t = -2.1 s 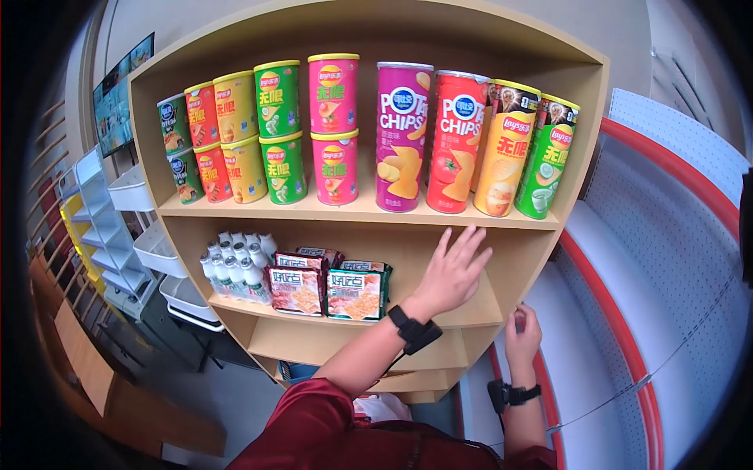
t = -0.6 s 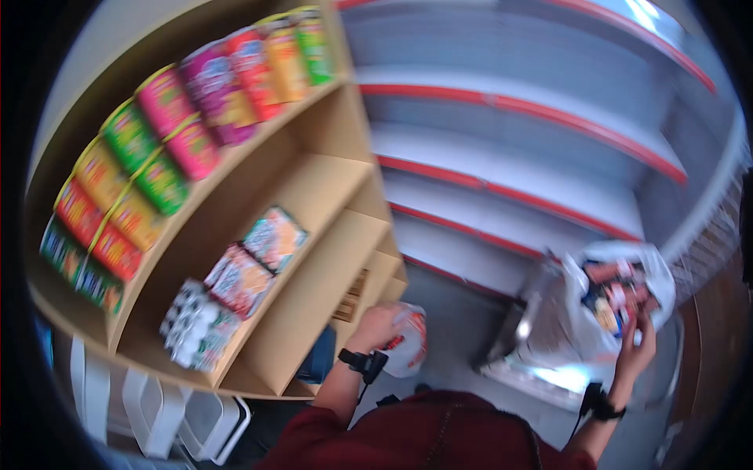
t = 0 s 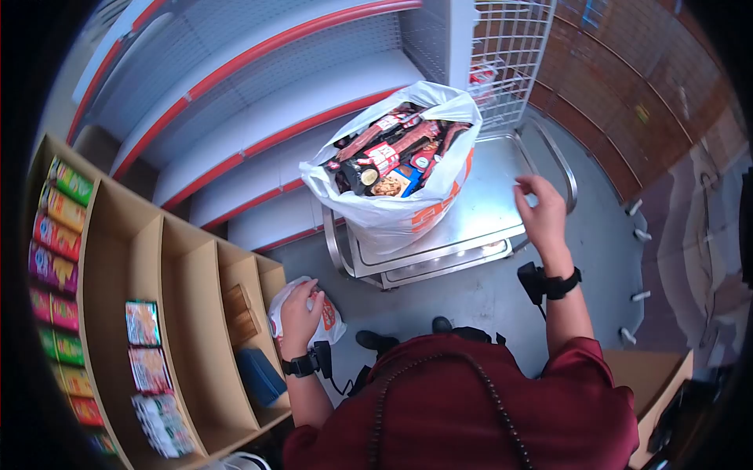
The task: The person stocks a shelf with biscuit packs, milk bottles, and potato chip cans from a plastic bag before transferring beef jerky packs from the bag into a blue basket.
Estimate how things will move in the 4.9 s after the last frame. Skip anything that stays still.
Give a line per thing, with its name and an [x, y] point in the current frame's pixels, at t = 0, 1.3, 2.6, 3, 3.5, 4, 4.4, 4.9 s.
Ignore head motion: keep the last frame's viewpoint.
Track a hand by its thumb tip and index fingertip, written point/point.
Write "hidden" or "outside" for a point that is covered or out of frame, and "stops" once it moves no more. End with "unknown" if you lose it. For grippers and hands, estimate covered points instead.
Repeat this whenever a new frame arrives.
bunch of beef jerky packs: [394, 141] [384, 137] [348, 117] [381, 96] [377, 152] [383, 154] hidden hidden
left hand: [321, 294]/[315, 284] [247, 307]/[242, 303] [322, 222]/[256, 182] [301, 269]/[262, 244] [275, 284]/[252, 270] [264, 297]/[247, 287] [218, 311]/[205, 303] [180, 376]/[170, 374]
right hand: [518, 190]/[520, 182] [367, 169]/[351, 157] [339, 107]/[340, 93] [385, 76]/[379, 72] [375, 178]/[353, 159] [389, 184]/[360, 152] [353, 173]/[323, 128] [192, 215]/[168, 198]

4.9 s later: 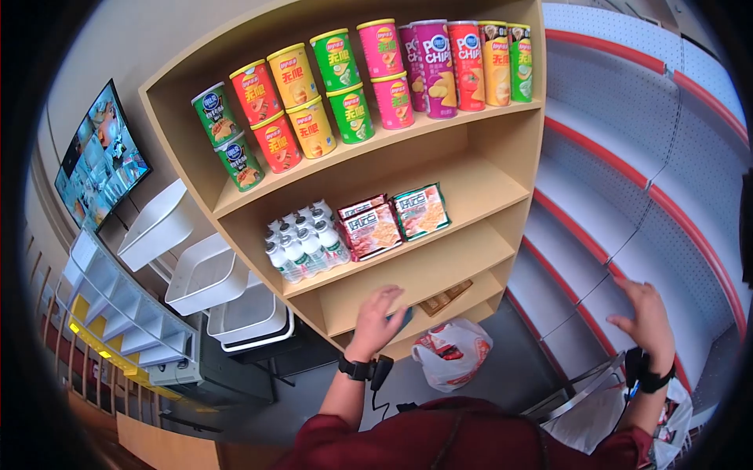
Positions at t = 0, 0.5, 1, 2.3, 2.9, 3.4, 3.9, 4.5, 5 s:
left hand: [407, 312]/[404, 296] [227, 181]/[204, 173] [203, 151]/[230, 143] [230, 152]/[216, 152] [401, 124]/[387, 102] [422, 71]/[413, 72] [430, 66]/[430, 70] [463, 85]/[429, 70] [463, 84]/[433, 72]
right hand: [613, 322]/[621, 282] [548, 294]/[546, 259] [550, 288]/[554, 254] [543, 292]/[546, 265] [470, 143]/[473, 129] [533, 97]/[542, 86] [529, 85]/[541, 71] [492, 90]/[516, 61] [496, 91]/[519, 67]

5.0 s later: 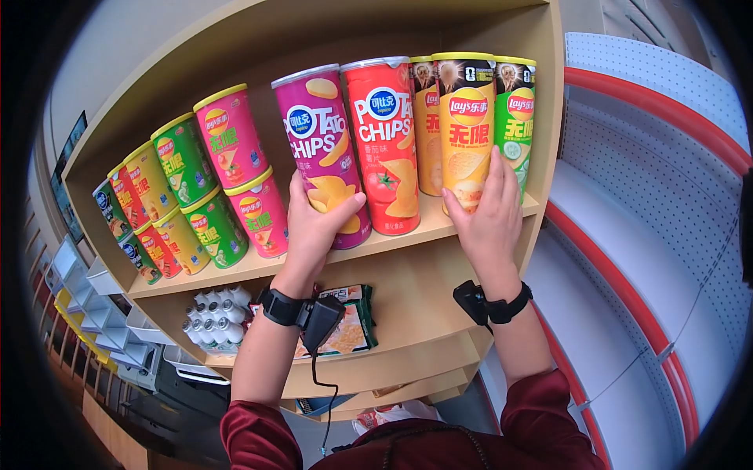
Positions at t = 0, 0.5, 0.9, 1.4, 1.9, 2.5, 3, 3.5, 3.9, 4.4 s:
tall purple potato chips can: [321, 156] [325, 155] [324, 155] [329, 155] [335, 152] stops
tall red potato chips can: [384, 146] [384, 146] [384, 140] [395, 139] [397, 139] [398, 139] stops
left hand: [362, 194]/[324, 163] [365, 193]/[326, 163] [352, 186]/[329, 162] [358, 185]/[338, 162] [367, 184]/[345, 159] [368, 182]/[345, 157] [367, 185]/[346, 160] [370, 198]/[337, 156] unknown
right hand: [448, 193]/[499, 148] [451, 192]/[499, 153] [380, 210]/[428, 147] [389, 213]/[437, 160] [393, 216]/[433, 162] [397, 215]/[436, 162] unknown

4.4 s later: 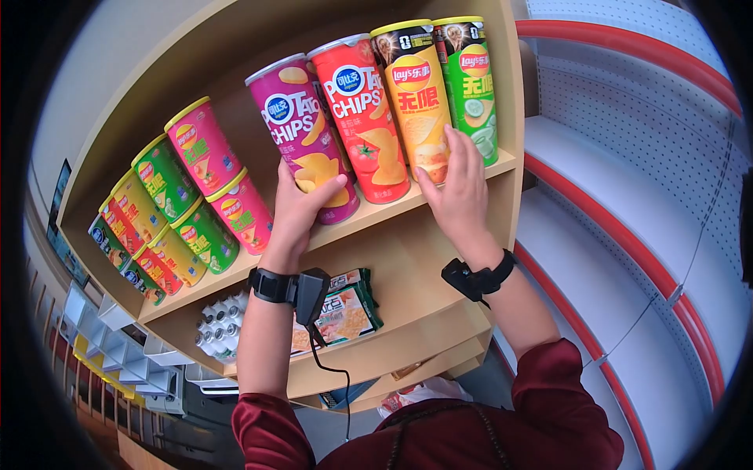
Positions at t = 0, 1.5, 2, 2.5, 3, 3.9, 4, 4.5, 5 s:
stack of two pink Lay's cans: [225, 183] [225, 185] [245, 173] [252, 169] stops
stack of two green Lay's cans: [186, 210] [186, 210] [186, 210] [186, 210] [187, 210] [210, 194] stops
left hand: [343, 177]/[309, 147] [265, 218]/[198, 204] [281, 213]/[209, 178] [287, 212]/[216, 184] [221, 241]/[165, 232] [250, 229]/[177, 216] [251, 228]/[177, 216] [235, 237]/[176, 223] [193, 258]/[140, 253]
right hand: [422, 169]/[452, 126] [395, 189]/[414, 153] [392, 196]/[408, 160] [385, 204]/[398, 168] [362, 220]/[369, 184] [370, 222]/[376, 187] [365, 223]/[372, 190] [334, 242]/[333, 207] [304, 265]/[294, 236]

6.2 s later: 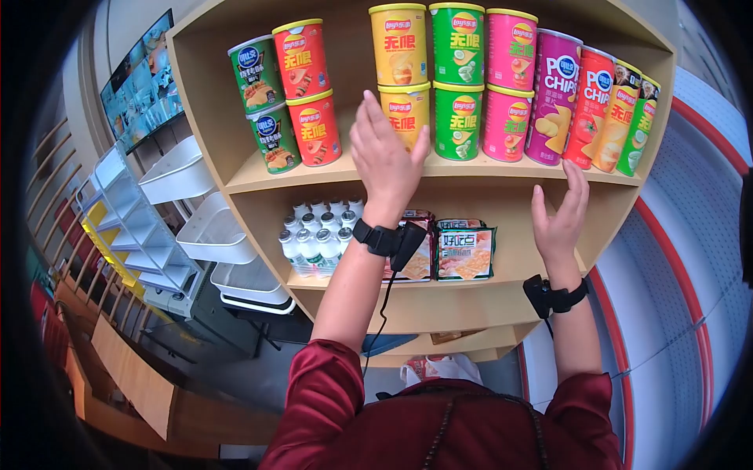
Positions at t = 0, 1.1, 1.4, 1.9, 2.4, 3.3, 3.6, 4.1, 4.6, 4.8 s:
stack of two red Lay's cans: [308, 96] [339, 93] [348, 92] [353, 100] stops
stack of two dark green chip cans: [266, 108] [266, 108] [266, 108] [266, 108] [268, 108] [300, 101] stops
left hand: [414, 129]/[361, 93] [363, 136]/[298, 103] [373, 133]/[307, 102] [362, 124]/[291, 99] [294, 140]/[229, 123] [322, 142]/[261, 113] [323, 142]/[263, 113] [298, 271]/[291, 262] unknown
right hand: [542, 187]/[566, 161] [537, 194]/[562, 168] [533, 195]/[557, 168] [532, 195]/[555, 169] [524, 200]/[546, 173] [520, 204]/[542, 178] [524, 213]/[545, 186] [532, 279]/[555, 260] [518, 340]/[538, 323] [522, 347]/[542, 331]

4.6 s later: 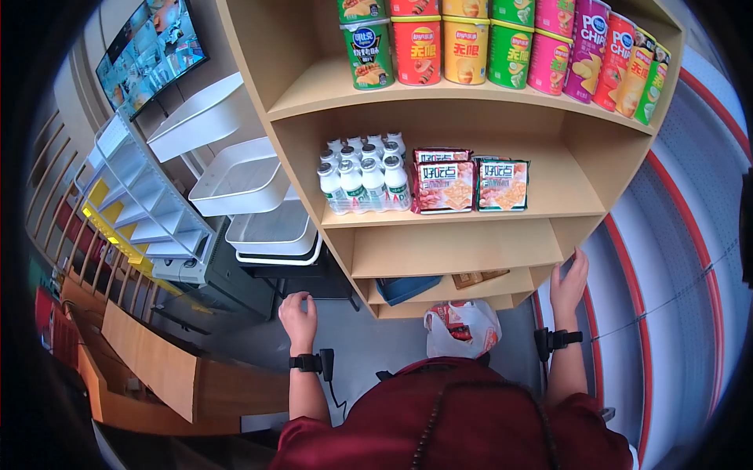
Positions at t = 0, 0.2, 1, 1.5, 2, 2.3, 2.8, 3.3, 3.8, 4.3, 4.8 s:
four-pack of white milk bottles: [365, 187] [365, 187] [365, 187] [365, 187] [365, 187] [365, 187] [365, 187] [365, 187] [367, 186] [369, 193] [358, 203]
right hand: [561, 264]/[578, 247] [565, 270]/[583, 254] [595, 323]/[613, 312] [592, 305]/[600, 298] [595, 271]/[602, 264] [593, 266]/[599, 261] [592, 281]/[599, 275] [560, 310]/[570, 303] [564, 343]/[575, 338] [563, 346]/[576, 339] [569, 342]/[581, 335]

